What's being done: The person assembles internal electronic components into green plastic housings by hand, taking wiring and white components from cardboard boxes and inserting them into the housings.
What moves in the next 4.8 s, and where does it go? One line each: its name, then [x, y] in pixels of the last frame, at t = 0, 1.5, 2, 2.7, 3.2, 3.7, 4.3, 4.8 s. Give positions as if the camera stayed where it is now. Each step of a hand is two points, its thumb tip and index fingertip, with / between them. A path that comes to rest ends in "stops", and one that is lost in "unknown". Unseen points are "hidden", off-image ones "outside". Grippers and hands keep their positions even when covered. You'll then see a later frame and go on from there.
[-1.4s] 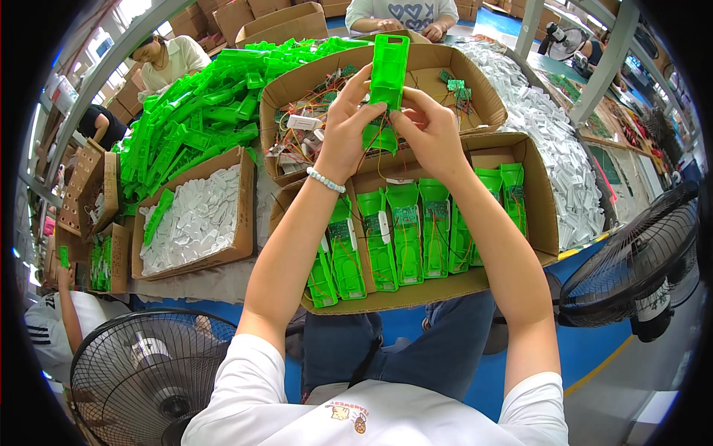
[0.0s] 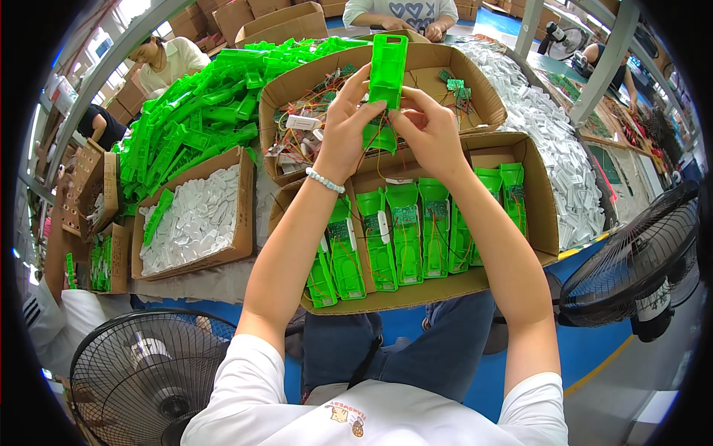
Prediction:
green plastic housing: [385, 89] [331, 81] [345, 81] [378, 88] [407, 100] [414, 113] [410, 119] [406, 105]
white wired module: [399, 181] [395, 147] [419, 116] [427, 82] [445, 63] [450, 68] hidden hidden
left hand: [383, 102]/[378, 66] [322, 83]/[304, 67] [331, 80]/[317, 60] [359, 84]/[364, 61] [396, 101]/[405, 82] [398, 110]/[416, 90] [390, 108]/[417, 127] [386, 93]/[401, 95]
right hand: [393, 114]/[392, 92] [380, 143]/[384, 136] [412, 105]/[415, 90] [430, 93]/[436, 76] [461, 79]/[462, 64] [458, 73]/[457, 54] [445, 94]/[447, 84] [420, 106]/[407, 84]

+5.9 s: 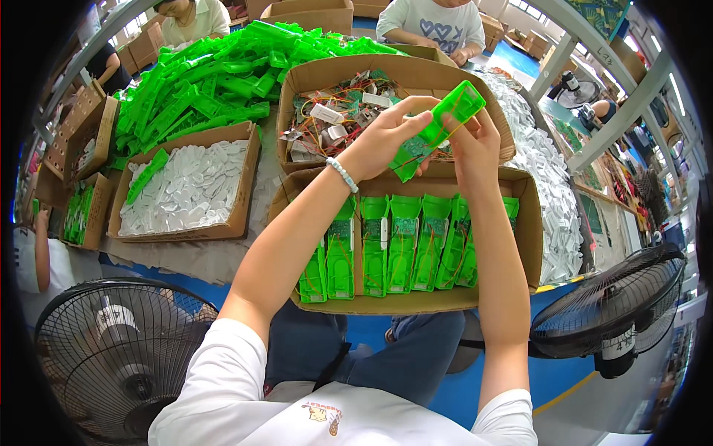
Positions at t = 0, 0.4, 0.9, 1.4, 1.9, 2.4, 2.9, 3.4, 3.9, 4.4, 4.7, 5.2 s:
green plastic housing: [438, 128] [441, 127] [449, 122] [435, 116] [427, 114] [406, 139] [400, 96] [402, 94] [405, 96] [412, 100] [417, 105] [416, 107]
white oval plastic cover: hidden hidden hidden hidden [221, 176] [354, 72] [422, 114] [415, 117] stops
left hand: [429, 113]/[441, 106] [436, 110]/[450, 107] [448, 111]/[452, 111] [431, 98]/[442, 102] [424, 97]/[433, 103] [415, 101]/[424, 91] [392, 88]/[400, 77] [393, 89]/[403, 73] [398, 90]/[405, 76] [408, 94]/[409, 77] [416, 104]/[417, 82] [412, 102]/[419, 82]
right hand: [447, 117]/[456, 97] [459, 113]/[474, 97] [248, 151]/[230, 150] [229, 184]/[224, 179] [220, 184]/[218, 173] [369, 78]/[365, 61] [433, 110]/[432, 98] [423, 112]/[424, 101] [428, 112]/[430, 102] [427, 114]/[430, 102] stops

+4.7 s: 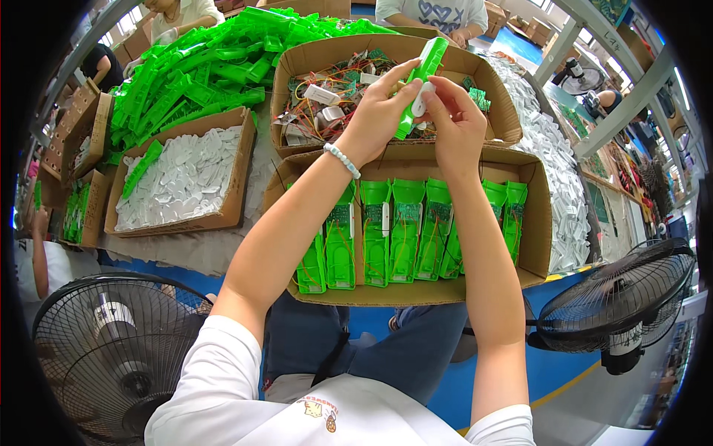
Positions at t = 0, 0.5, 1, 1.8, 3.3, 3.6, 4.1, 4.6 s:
left hand: [419, 83]/[419, 60] [415, 81]/[422, 61] [416, 83]/[423, 64] [417, 83]/[425, 64] [420, 87]/[425, 68] stops

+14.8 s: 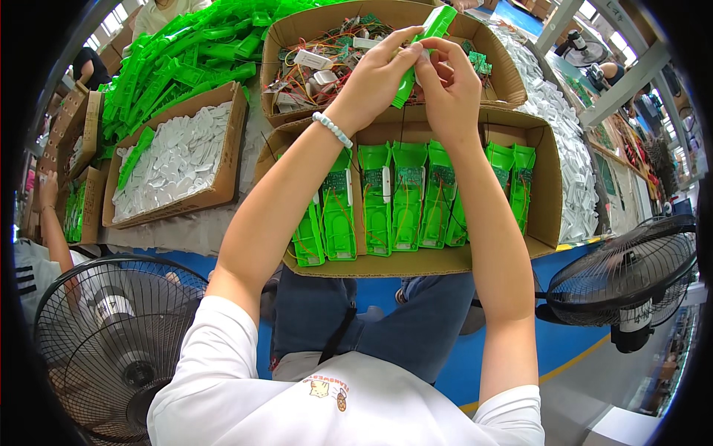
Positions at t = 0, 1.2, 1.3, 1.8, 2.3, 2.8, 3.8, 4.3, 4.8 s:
green plastic housing: [421, 55] [412, 50] [410, 50] [412, 48] [413, 49] [412, 49] [393, 41] stops
white wired module: [432, 19] [417, 17] [417, 16] [416, 14] hidden hidden hidden hidden hidden
white oval plastic cover: [419, 74] [415, 60] [415, 59] [419, 60] [423, 61] [428, 61] hidden hidden hidden
right hand: [419, 57]/[420, 47] [416, 54]/[414, 40] [417, 54]/[415, 39] [426, 59]/[428, 40] [428, 63]/[433, 44] [435, 63]/[436, 46] [428, 64]/[427, 58] [419, 65]/[419, 61] [427, 64]/[424, 57]

